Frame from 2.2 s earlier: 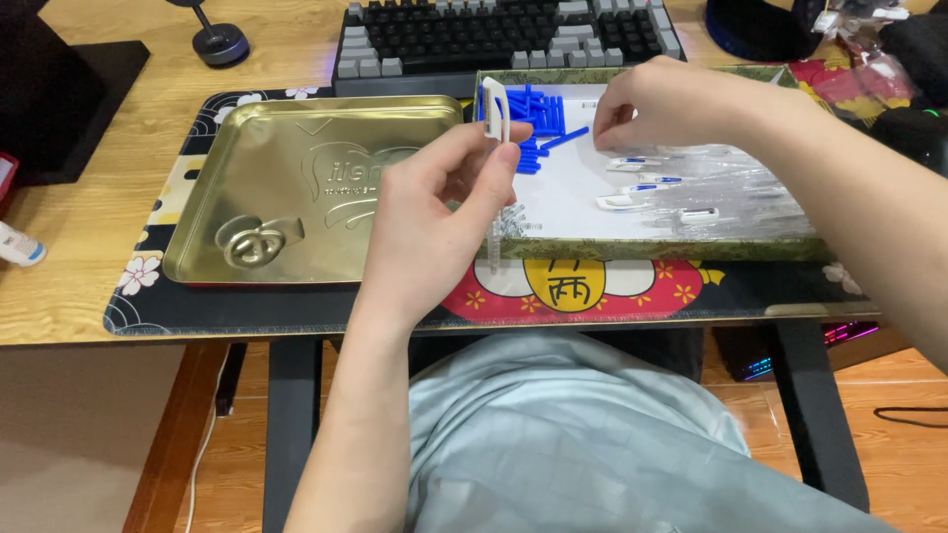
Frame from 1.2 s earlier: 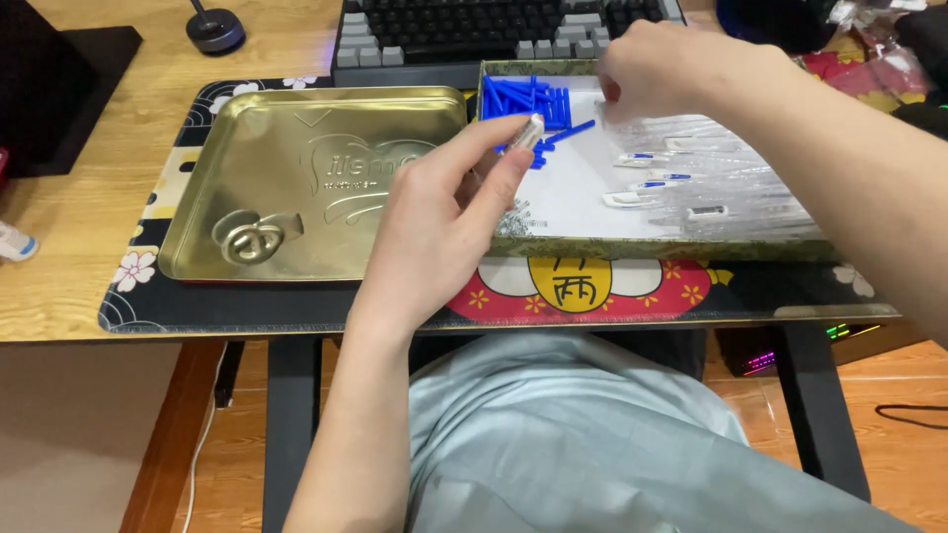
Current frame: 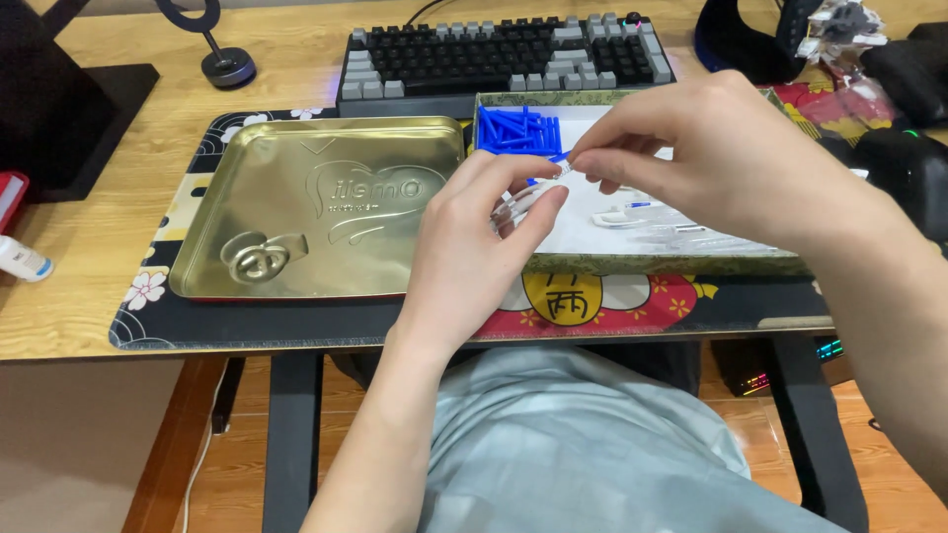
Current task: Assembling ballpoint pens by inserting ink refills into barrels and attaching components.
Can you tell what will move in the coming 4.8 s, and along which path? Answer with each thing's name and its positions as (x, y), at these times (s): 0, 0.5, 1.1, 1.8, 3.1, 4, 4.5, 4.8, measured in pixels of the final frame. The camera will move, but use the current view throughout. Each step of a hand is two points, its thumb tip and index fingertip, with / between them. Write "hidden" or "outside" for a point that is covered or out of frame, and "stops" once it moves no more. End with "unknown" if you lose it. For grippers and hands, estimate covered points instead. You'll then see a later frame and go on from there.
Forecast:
clear pen barrel with white clip: (514, 207) (513, 208) (500, 203) (500, 202) (531, 228) (506, 207) (493, 202) (473, 194)
thin blue ink refill: hidden hidden hidden (756, 53) (639, 188) (563, 167) hidden hidden
left hand: (556, 192)/(560, 180) (557, 192)/(564, 178) (541, 179)/(551, 175) (538, 181)/(552, 172) (581, 214)/(587, 219) (554, 187)/(563, 174) (540, 185)/(544, 180) (518, 172)/(528, 166)
right hand: (583, 174)/(582, 172) (573, 163)/(586, 177) (744, 129)/(764, 116) (754, 74)/(768, 77) (679, 185)/(653, 178) (652, 131)/(618, 108) (577, 157)/(567, 137) (562, 152)/(557, 148)

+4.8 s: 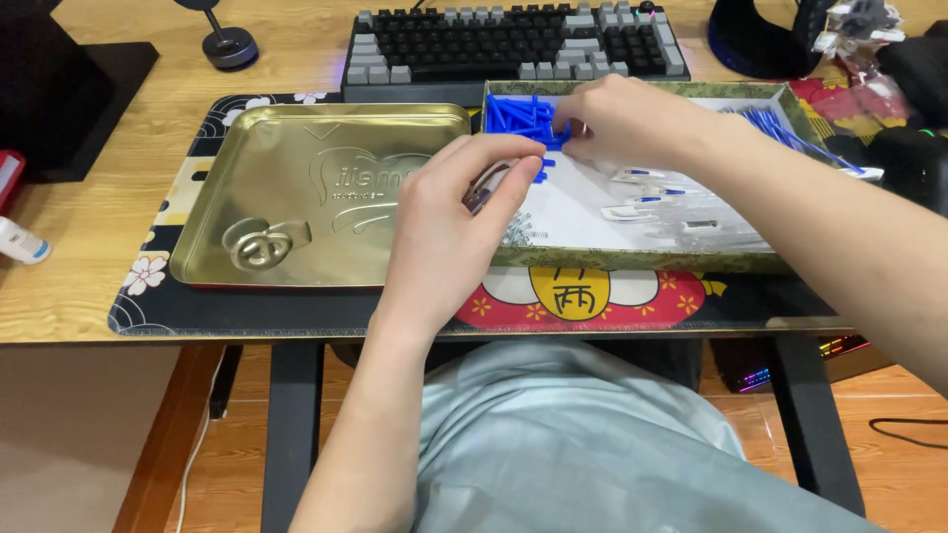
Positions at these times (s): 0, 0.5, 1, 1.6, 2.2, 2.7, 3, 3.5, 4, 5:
clear pen barrel with white clip: (484, 187) (477, 182) (490, 194) (527, 211) (531, 218) (538, 224) stops
blue plastic pen plunger: (560, 139) (574, 140) (665, 108) (705, 184) (672, 201) (671, 200) (672, 196) (668, 199) (669, 197) (698, 199)
left hand: (532, 165)/(542, 159) (522, 158)/(531, 156) (537, 164)/(552, 155) (579, 189)/(594, 171) (583, 194)/(602, 179) (599, 204)/(611, 190) (600, 211)/(611, 200) (605, 216)/(617, 201) (601, 212)/(615, 200) (598, 209)/(607, 201)
right hand: (572, 145)/(566, 140) (590, 144)/(579, 134) (657, 131)/(631, 95) (662, 176)/(635, 168) (644, 198)/(614, 185) (626, 208)/(624, 201) (630, 206)/(638, 188) (645, 195)/(628, 192) (643, 196)/(623, 193) (658, 169)/(634, 155)

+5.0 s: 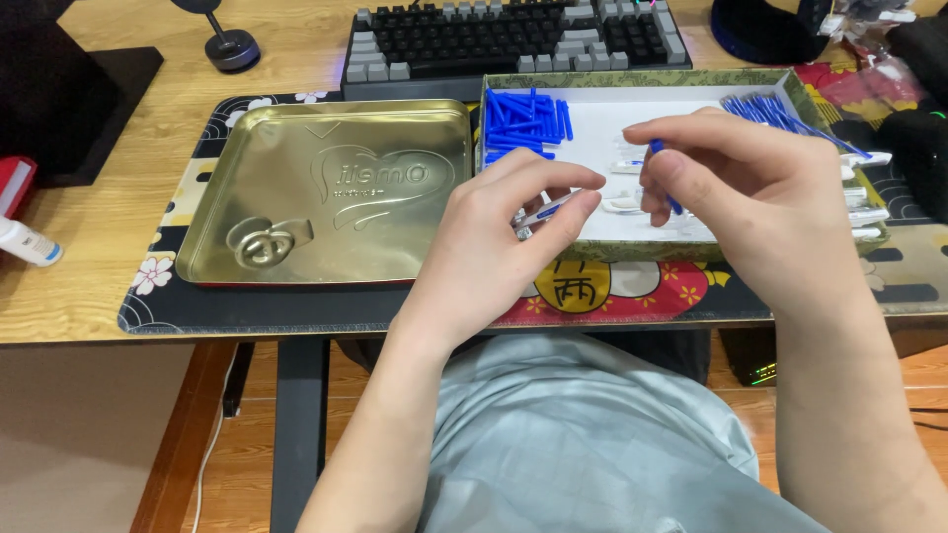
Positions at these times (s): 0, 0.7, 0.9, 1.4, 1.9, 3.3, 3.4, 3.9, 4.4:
blue plastic pen plunger: (665, 178) (649, 176) (648, 177) (651, 179) (647, 184) (616, 187) (614, 187) stops
right hand: (653, 156)/(629, 143) (627, 191)/(617, 183) (628, 190)/(614, 186) (629, 190)/(614, 191) (623, 198)/(608, 196) (638, 178)/(646, 170) (633, 184)/(639, 176) (633, 174)/(604, 177) (632, 183)/(609, 187)

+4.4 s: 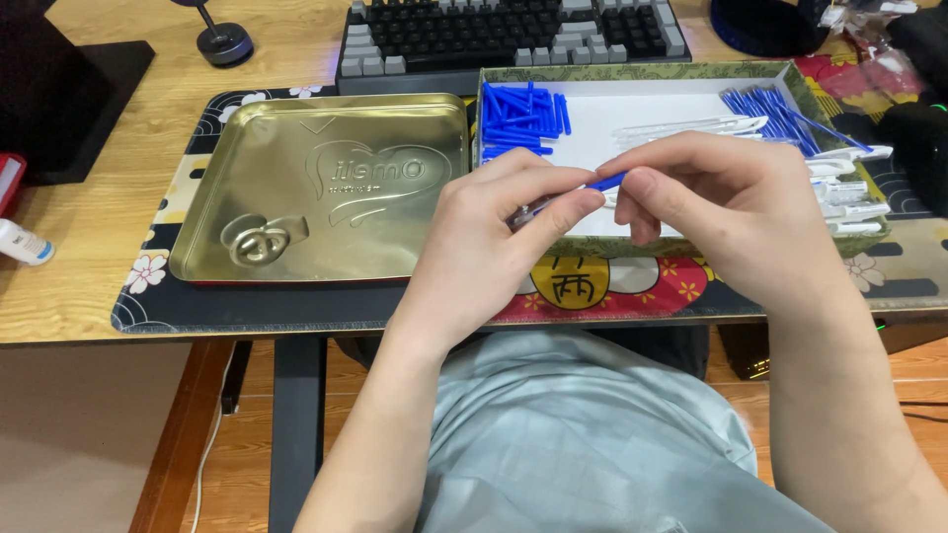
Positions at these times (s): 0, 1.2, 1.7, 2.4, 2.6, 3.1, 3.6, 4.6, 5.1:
clear pen barrel with white clip: (527, 213) (556, 221) (571, 224) (485, 128) (287, 80) (415, 139) (447, 150) (454, 142) (441, 177)
blue plastic pen plunger: (606, 182) (610, 207) (627, 212) (369, 89) (288, 50) (384, 150) (436, 184) (455, 174) hidden
clear pen barrel with white clip: hidden hidden hidden hidden hidden hidden hidden (778, 156) (701, 89)
left hand: (593, 199)/(600, 190) (609, 224)/(614, 198) (613, 238)/(619, 206) (486, 143)/(495, 137) (303, 84)/(313, 88) (403, 150)/(406, 133) (443, 188)/(438, 195) (460, 185)/(453, 164) (539, 168)/(540, 116)
right hand: (631, 179)/(607, 183) (624, 211)/(622, 205) (639, 205)/(631, 198) (726, 135)/(698, 144) (731, 130)/(702, 137) (722, 139)/(695, 146) (731, 150)/(722, 154) (761, 175)/(753, 159) (696, 109)/(695, 87)

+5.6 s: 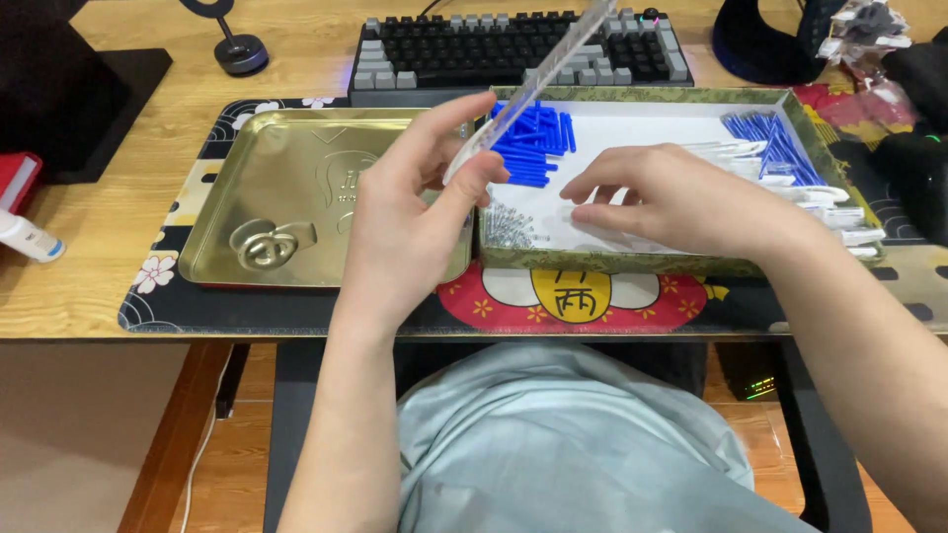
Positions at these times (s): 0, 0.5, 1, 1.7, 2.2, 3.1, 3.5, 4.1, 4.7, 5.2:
clear pen barrel with white clip: (530, 86) (522, 97) (537, 92) (497, 78) (450, 121) (541, 181) (536, 179) (536, 176) (533, 191) (538, 196)
small metal spring: hidden hidden hidden (560, 196) (572, 165) (573, 133) (571, 125) hidden hidden hidden
left hand: (496, 159)/(494, 105) (490, 159)/(502, 123) (496, 162)/(503, 126) (450, 142)/(432, 123) (468, 152)/(454, 131) (550, 199)/(568, 143) (549, 194)/(559, 147) (548, 193)/(547, 156) (546, 204)/(565, 165) (550, 211)/(573, 170)
right hand: (578, 219)/(563, 207) (551, 245)/(539, 248) (539, 238)/(546, 248) (590, 208)/(589, 221) (602, 185)/(598, 190) (572, 139)/(582, 134) (566, 138)/(575, 135) (585, 135)/(588, 114) (729, 142)/(771, 166) (739, 137)/(757, 134)

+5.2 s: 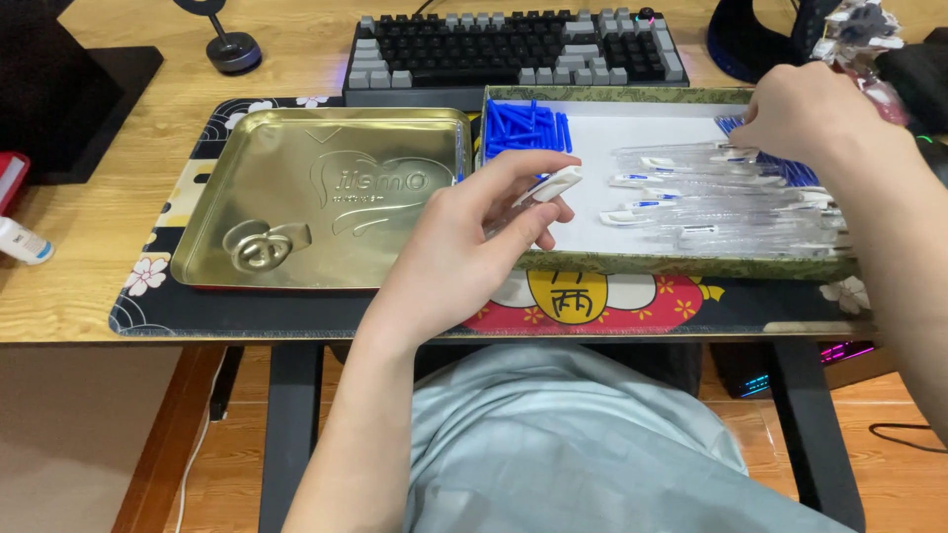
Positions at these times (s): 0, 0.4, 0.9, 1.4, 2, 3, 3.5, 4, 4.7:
clear pen barrel with white clip: (536, 195) (536, 196) (533, 196) (506, 199) (514, 212) (477, 199) (467, 196) (495, 211) (526, 223)
thin blue ink refill: hidden hidden hidden (674, 132) (614, 180) (487, 190) hidden hidden hidden
blue plastic pen plunger: hidden hidden hidden hidden hidden hidden hidden (646, 176) (638, 200)
left hand: (548, 211)/(571, 170) (550, 211)/(573, 171) (547, 211)/(571, 169) (547, 192)/(554, 183) (564, 199)/(569, 199) (529, 184)/(530, 175) (517, 178)/(523, 171) (548, 189)/(561, 183) (582, 203)/(598, 193)
right hand: (735, 136)/(753, 133) (751, 132)/(788, 134) (765, 130)/(756, 115) (677, 132)/(669, 137) (631, 177)/(632, 190) (538, 165)/(534, 167) (533, 146)/(532, 140) (638, 177)/(627, 138) (631, 204)/(608, 203)

